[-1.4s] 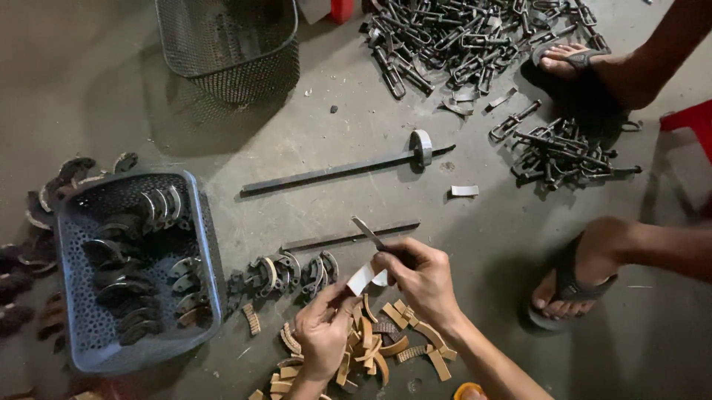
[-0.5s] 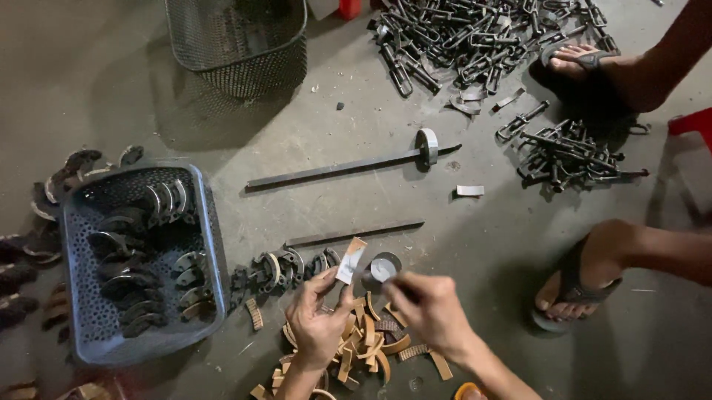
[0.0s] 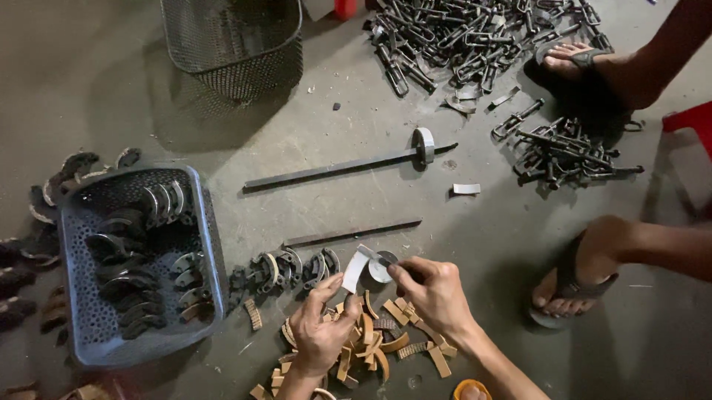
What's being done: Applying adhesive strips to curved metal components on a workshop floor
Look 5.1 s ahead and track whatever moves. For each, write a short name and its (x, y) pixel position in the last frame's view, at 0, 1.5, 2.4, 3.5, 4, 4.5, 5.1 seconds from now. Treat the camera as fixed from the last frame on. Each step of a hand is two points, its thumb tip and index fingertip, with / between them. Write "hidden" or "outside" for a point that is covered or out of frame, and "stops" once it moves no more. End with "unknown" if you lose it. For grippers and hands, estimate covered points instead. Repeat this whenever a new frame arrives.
metal adhesive spatula: (383, 260) (446, 276) (402, 279) (404, 267) (406, 267) (408, 268) (393, 277)
tan curved lining strip: (355, 271) (477, 205) stops
tan curved lining strip: hidden hidden hidden hidden (379, 355) (345, 300) (371, 264)
left hand: (354, 299)/(336, 286) (394, 235)/(394, 223) (387, 286)/(377, 238) (441, 343)/(448, 321) (373, 357)/(370, 343) (332, 314)/(327, 298) (371, 293)/(357, 276)
right hand: (392, 272)/(390, 275) (459, 288)/(455, 279) (412, 282)/(410, 284) (417, 278)/(416, 262) (418, 275)/(420, 265) (414, 278)/(416, 269) (399, 287)/(400, 299)

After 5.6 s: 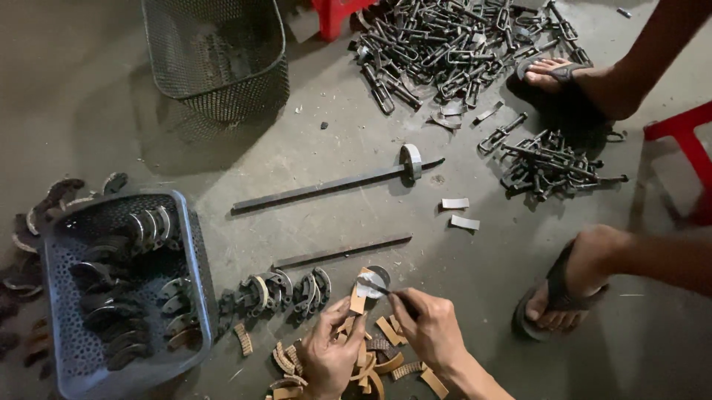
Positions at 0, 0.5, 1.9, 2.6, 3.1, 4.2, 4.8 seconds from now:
metal adhesive spatula: (385, 290) (401, 265) (377, 303) (406, 273) (398, 326) (387, 297) (374, 297)
tan curved lining strip: (362, 290) (357, 310) (345, 286) (342, 290) (373, 223) (453, 184) (453, 184)
left hand: (360, 317)/(343, 311) (339, 317)/(334, 291) (346, 317)/(330, 308) (340, 320)/(323, 306) (362, 247)/(354, 237) (133, 261)/(126, 249) (181, 321)/(179, 308)
right hand: (392, 303)/(389, 299) (408, 286)/(406, 273) (384, 311)/(381, 309) (411, 285)/(409, 278) (406, 335)/(410, 332) (396, 309)/(399, 299) (385, 310)/(385, 297)

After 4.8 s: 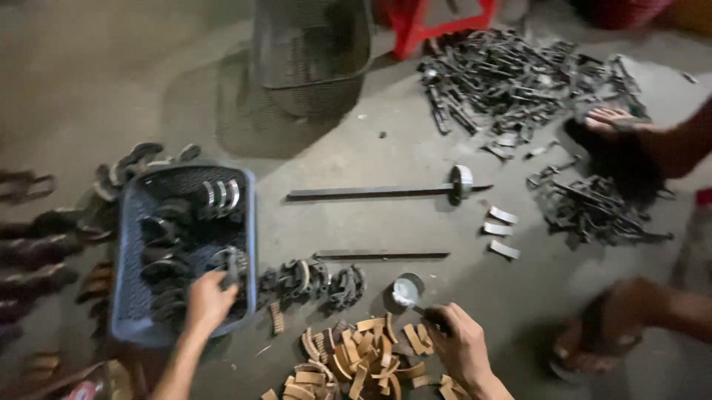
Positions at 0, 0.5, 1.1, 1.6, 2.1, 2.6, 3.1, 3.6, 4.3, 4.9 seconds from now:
metal adhesive spatula: (419, 310) (455, 288) (439, 326) (437, 336) (441, 337) (436, 338) (437, 341) (443, 333) (455, 319) (464, 308)
curved metal brake shoe: (230, 270) (350, 276) (408, 307) (405, 309) (413, 317) (412, 318) (408, 316) (415, 331) stops
left hand: (231, 293)/(230, 281) (344, 320)/(347, 301) (405, 358)/(403, 330) (401, 359)/(399, 334) (407, 365)/(405, 345) (406, 368)/(404, 342) (403, 363)/(404, 341) (398, 375)/(407, 349) (400, 367)/(405, 337) (399, 374)/(397, 343)
right hand: (428, 324)/(431, 312) (464, 303)/(466, 288) (449, 338)/(444, 342) (457, 347)/(455, 342) (461, 349)/(456, 345) (452, 350)/(447, 358) (456, 352)/(454, 349) (461, 346)/(455, 344) (472, 337)/(461, 332) (474, 333)/(469, 319)

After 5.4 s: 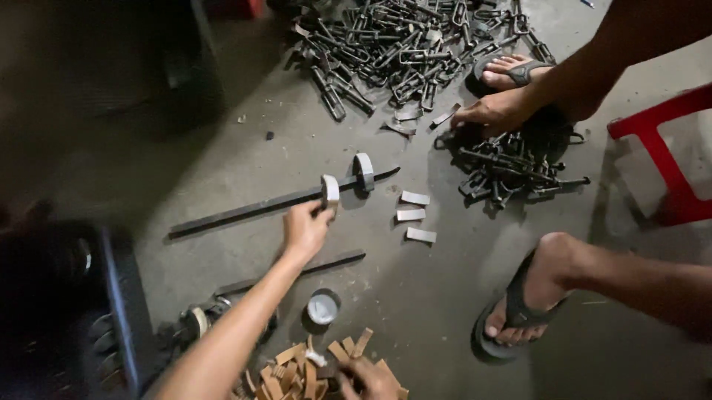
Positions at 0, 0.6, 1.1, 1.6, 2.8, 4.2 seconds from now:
metal adhesive spatula: (329, 366) (339, 356) (332, 324) (328, 339) (327, 343) outside
curved metal brake shoe: (329, 194) (358, 180) stops
curved metal brake shoe: hidden hidden hidden hidden (123, 360) (266, 387)
left hand: (331, 219)/(330, 214) (341, 209)/(338, 197) (70, 359)/(63, 357) (141, 366)/(124, 378) (123, 372)/(114, 384) outside
right hand: (345, 381)/(341, 366) (377, 350)/(374, 350) (341, 339)/(342, 329) (337, 351)/(339, 340) (334, 353)/(336, 342) outside

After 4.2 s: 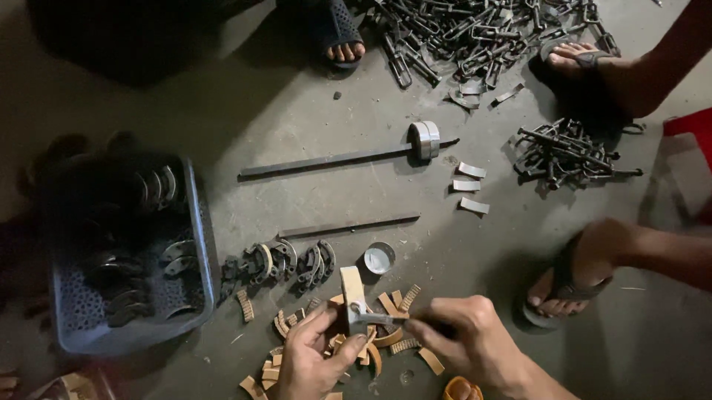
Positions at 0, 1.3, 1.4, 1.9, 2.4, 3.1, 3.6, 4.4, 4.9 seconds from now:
metal adhesive spatula: (389, 319) (429, 285) (420, 296) (400, 321) (395, 332) (407, 320) (401, 279) (397, 275) (400, 288)
curved metal brake shoe: (354, 300) (369, 326) (366, 321) (362, 314) (369, 321) (378, 340) (367, 328) (361, 299) (384, 193)
left hand: (358, 342)/(361, 321) (373, 369)/(373, 346) (370, 366)/(370, 339) (367, 355)/(366, 330) (371, 358)/(368, 332) (362, 375)/(370, 351) (368, 368)/(373, 339) (353, 335)/(356, 328) (364, 225)/(368, 212)
right hand: (413, 330)/(409, 326) (438, 295)/(431, 305) (434, 307)/(425, 311) (414, 338)/(409, 336) (413, 339)/(415, 342) (424, 326)/(429, 340) (417, 300)/(413, 283) (399, 286)/(396, 273) (397, 294)/(395, 287)

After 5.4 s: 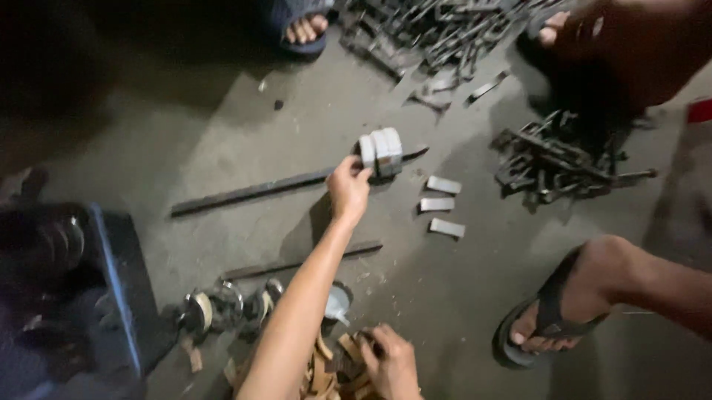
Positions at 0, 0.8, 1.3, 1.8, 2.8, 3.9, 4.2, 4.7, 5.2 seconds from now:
metal adhesive spatula: (355, 331) (354, 336) (345, 340) (351, 345) (292, 399) (352, 343) (261, 396) (291, 332) (306, 355)
curved metal brake shoe: (366, 154) (341, 190) (341, 190) (341, 190) hidden hidden hidden hidden hidden
tan curved lining strip: hidden hidden outside outside (283, 375) (269, 396) outside (279, 364) (264, 357)
left hand: (365, 172)/(360, 163) outside/(247, 398) outside outside outside outside/(237, 398) outside/(290, 366) outside/(251, 386) (258, 398)/(234, 386)
right hand: (365, 346)/(365, 333) (361, 350)/(365, 337) (353, 357)/(355, 341) (359, 361)/(362, 346) outside (361, 373)/(357, 359) outside (300, 368)/(295, 357) (314, 376)/(311, 376)

